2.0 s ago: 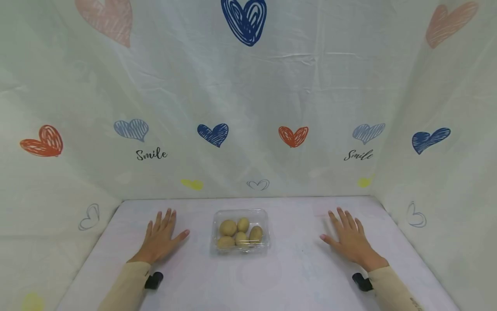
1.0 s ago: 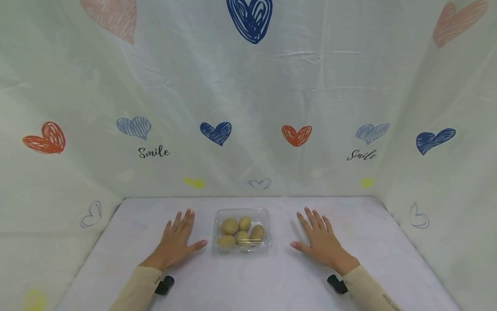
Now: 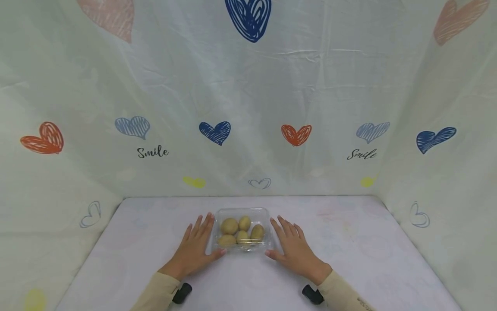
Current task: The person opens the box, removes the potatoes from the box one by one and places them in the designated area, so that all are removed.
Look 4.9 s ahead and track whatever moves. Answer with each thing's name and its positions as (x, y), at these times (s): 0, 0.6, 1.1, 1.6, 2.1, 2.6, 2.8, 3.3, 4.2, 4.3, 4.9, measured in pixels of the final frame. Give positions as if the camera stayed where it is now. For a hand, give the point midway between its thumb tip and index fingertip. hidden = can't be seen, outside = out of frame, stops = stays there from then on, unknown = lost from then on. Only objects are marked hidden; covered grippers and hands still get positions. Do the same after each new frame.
right hand: (267, 237) (259, 236) stops

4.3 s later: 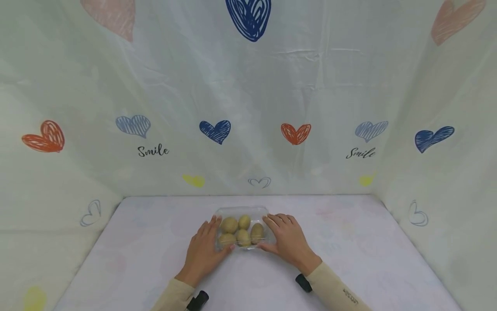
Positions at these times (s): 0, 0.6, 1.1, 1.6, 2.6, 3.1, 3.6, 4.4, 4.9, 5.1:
left hand: (224, 234) (223, 234) (222, 235) (219, 235) (212, 233) stops
right hand: (258, 235) (258, 235) (259, 235) (259, 234) (265, 214) (267, 201) (267, 198) (265, 199) (260, 212) (256, 218)

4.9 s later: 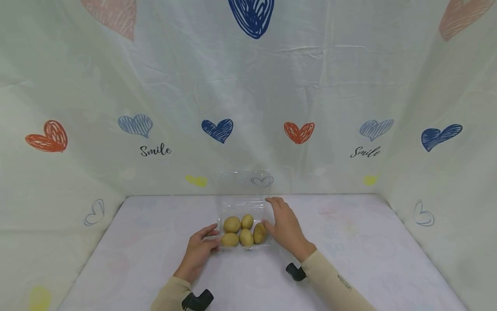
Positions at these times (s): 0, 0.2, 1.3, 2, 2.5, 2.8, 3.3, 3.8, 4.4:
oval brownish potato: (260, 233) (260, 233) (259, 234) (259, 234) (258, 235) (258, 235) (257, 232) (262, 227) (279, 221)
right hand: (263, 212) (259, 218) (253, 234) (254, 239) (255, 240) (254, 239) (252, 235) (257, 230) (274, 225)

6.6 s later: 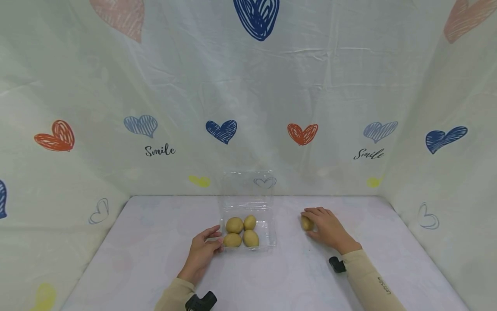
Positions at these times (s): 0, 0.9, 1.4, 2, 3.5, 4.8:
right hand: (304, 225) (276, 229) (259, 233) (250, 238) (248, 245) (252, 239)

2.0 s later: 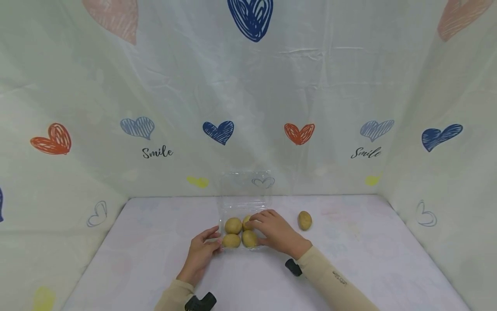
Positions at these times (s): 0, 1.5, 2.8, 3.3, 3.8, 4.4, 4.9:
oval yellow potato: (250, 238) (249, 240) (254, 235) (267, 228) (281, 224) (297, 225) (306, 222)
right hand: (249, 238) (246, 245) (250, 239) (264, 233) (277, 229) (294, 229) (303, 226)

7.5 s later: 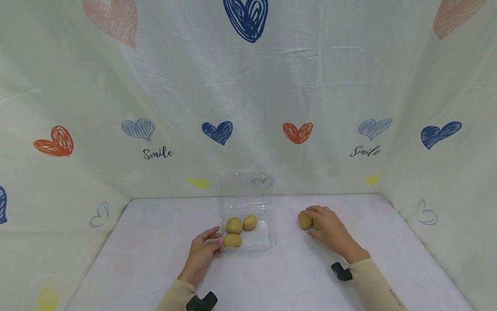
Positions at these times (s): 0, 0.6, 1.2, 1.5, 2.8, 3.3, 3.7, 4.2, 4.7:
small yellow potato: (249, 223) (249, 223) (249, 223) (249, 223) (249, 224) (250, 232) stops
right hand: (305, 224) (278, 227) (261, 227) (255, 227) (250, 228) (247, 233) (247, 234) (246, 239) (248, 239)

